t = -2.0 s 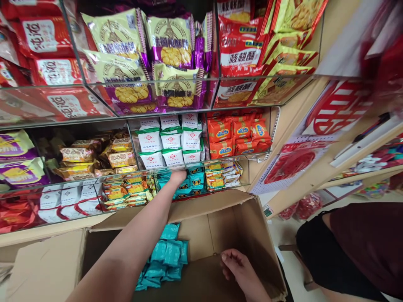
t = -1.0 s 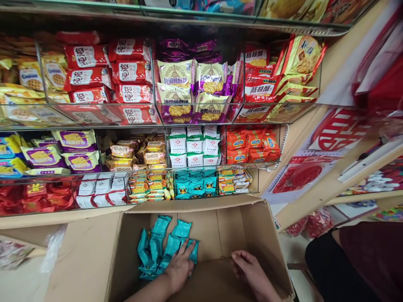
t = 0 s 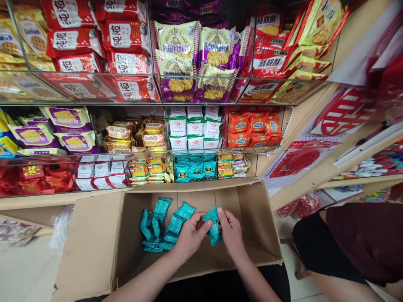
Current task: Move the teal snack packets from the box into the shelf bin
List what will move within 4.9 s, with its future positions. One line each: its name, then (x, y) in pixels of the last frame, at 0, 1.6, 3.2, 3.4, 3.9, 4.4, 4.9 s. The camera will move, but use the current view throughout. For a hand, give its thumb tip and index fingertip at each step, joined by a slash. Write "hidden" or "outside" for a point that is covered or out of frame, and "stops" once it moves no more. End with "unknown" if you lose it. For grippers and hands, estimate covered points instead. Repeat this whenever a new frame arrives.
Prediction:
teal snack packet: hidden (193, 230) (193, 230) (193, 230) (193, 230) (192, 226) (191, 222)
left hand: (212, 220)/(212, 217) (187, 157)/(184, 157) (192, 154)/(188, 152) (195, 159)/(186, 159) (199, 165)/(194, 161) (197, 238)/(204, 221) (193, 222)/(192, 215)
right hand: (220, 210)/(220, 223) (224, 229)/(224, 234) (227, 223)/(225, 231) (227, 223)/(225, 232) (227, 225)/(225, 232) (224, 229)/(224, 235) (218, 229)/(219, 233)

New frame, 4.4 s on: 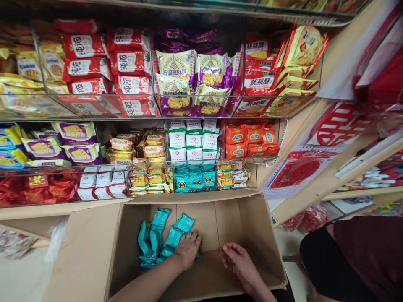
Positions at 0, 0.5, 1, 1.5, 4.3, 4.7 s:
teal snack packet: (192, 239) (191, 235) (214, 240) (214, 235) hidden hidden
left hand: (197, 253)/(204, 234) (192, 235)/(191, 228) (212, 226)/(212, 229) (211, 226)/(208, 210) (210, 170)/(207, 166) (208, 168)/(206, 166)
right hand: (224, 244)/(224, 250) (218, 243)/(220, 248) (227, 225)/(224, 238) (227, 245)/(219, 234) (223, 241)/(222, 249) (223, 241)/(222, 249)

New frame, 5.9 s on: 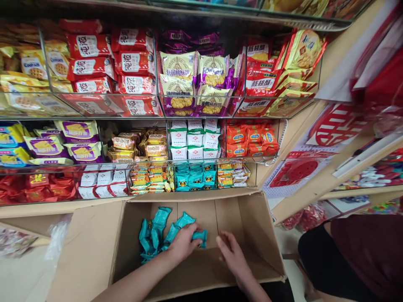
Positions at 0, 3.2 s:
left hand: (198, 240)/(201, 231) (197, 179)/(193, 170)
right hand: (218, 236)/(218, 236) (225, 241)/(225, 247)

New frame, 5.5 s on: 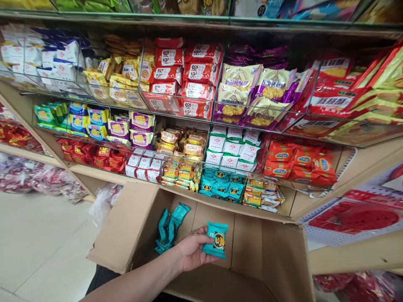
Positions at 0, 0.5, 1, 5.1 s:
teal snack packet: (216, 240) (223, 232) (238, 256) hidden
left hand: (213, 241)/(212, 231) (220, 237)/(214, 221) (239, 259)/(235, 239) unknown

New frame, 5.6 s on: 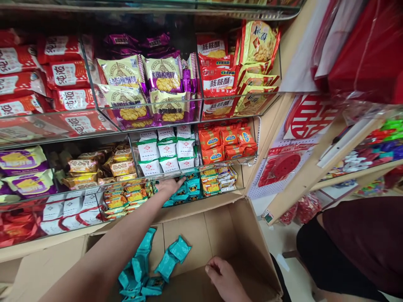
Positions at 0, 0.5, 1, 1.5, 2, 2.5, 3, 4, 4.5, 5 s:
teal snack packet: (180, 249) (180, 249) (180, 249) (180, 249) (187, 268) (195, 267) (180, 280) (156, 200) (188, 251) (180, 217)
right hand: (209, 266)/(208, 275) (209, 266)/(208, 274) (208, 267)/(208, 276) (206, 271)/(210, 279) (206, 270)/(210, 278) (205, 255)/(204, 256) (200, 290)/(196, 276) (202, 288)/(202, 291) (198, 274)/(201, 249) (209, 257)/(210, 240)

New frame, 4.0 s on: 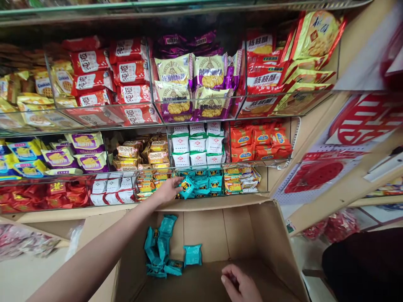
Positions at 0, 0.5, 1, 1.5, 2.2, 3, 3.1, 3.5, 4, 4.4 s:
teal snack packet: (186, 186) (224, 233) (218, 202) (218, 185) (204, 176) hidden hidden hidden hidden hidden
left hand: (188, 188)/(187, 177) (218, 237)/(220, 218) (212, 208)/(215, 202) (212, 190)/(214, 184) (202, 180)/(200, 175) (201, 170)/(194, 165) (201, 170)/(194, 165) (201, 172)/(193, 167) (202, 186)/(198, 184) (198, 254)/(203, 236)
right hand: (223, 273)/(222, 276) (225, 258)/(225, 238) (235, 246)/(235, 231) (244, 259)/(241, 259) (241, 262)/(239, 261) (240, 266)/(237, 263) (240, 266)/(237, 263) (240, 267)/(237, 264) (240, 267)/(237, 264) (239, 270)/(238, 269)

